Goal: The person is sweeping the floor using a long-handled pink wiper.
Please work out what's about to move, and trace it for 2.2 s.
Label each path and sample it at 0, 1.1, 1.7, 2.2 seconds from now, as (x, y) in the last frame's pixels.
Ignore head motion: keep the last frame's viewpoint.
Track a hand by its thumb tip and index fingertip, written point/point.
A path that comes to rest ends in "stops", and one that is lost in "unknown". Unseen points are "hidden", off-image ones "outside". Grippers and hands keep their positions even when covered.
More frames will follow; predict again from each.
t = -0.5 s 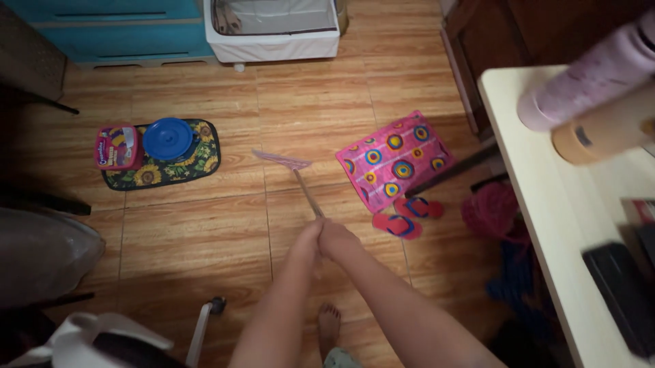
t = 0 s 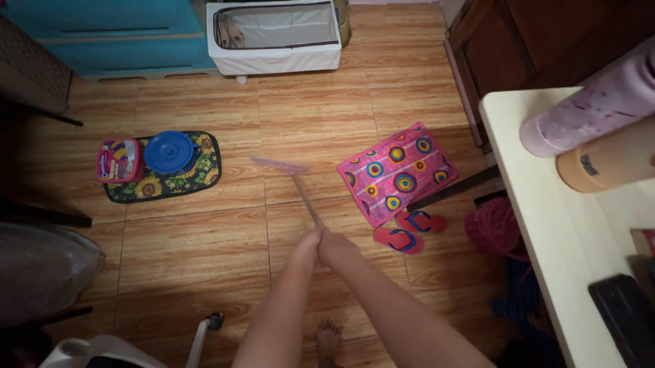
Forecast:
long-handled pink floor wiper: (296, 181) (283, 282) (299, 223) (302, 162)
left hand: (327, 222)/(337, 229) (309, 320)/(319, 327) (344, 266)/(355, 272) (352, 185)/(354, 190)
right hand: (319, 245)/(324, 238) outside/(300, 361) (334, 296)/(339, 289) (359, 215)/(369, 217)

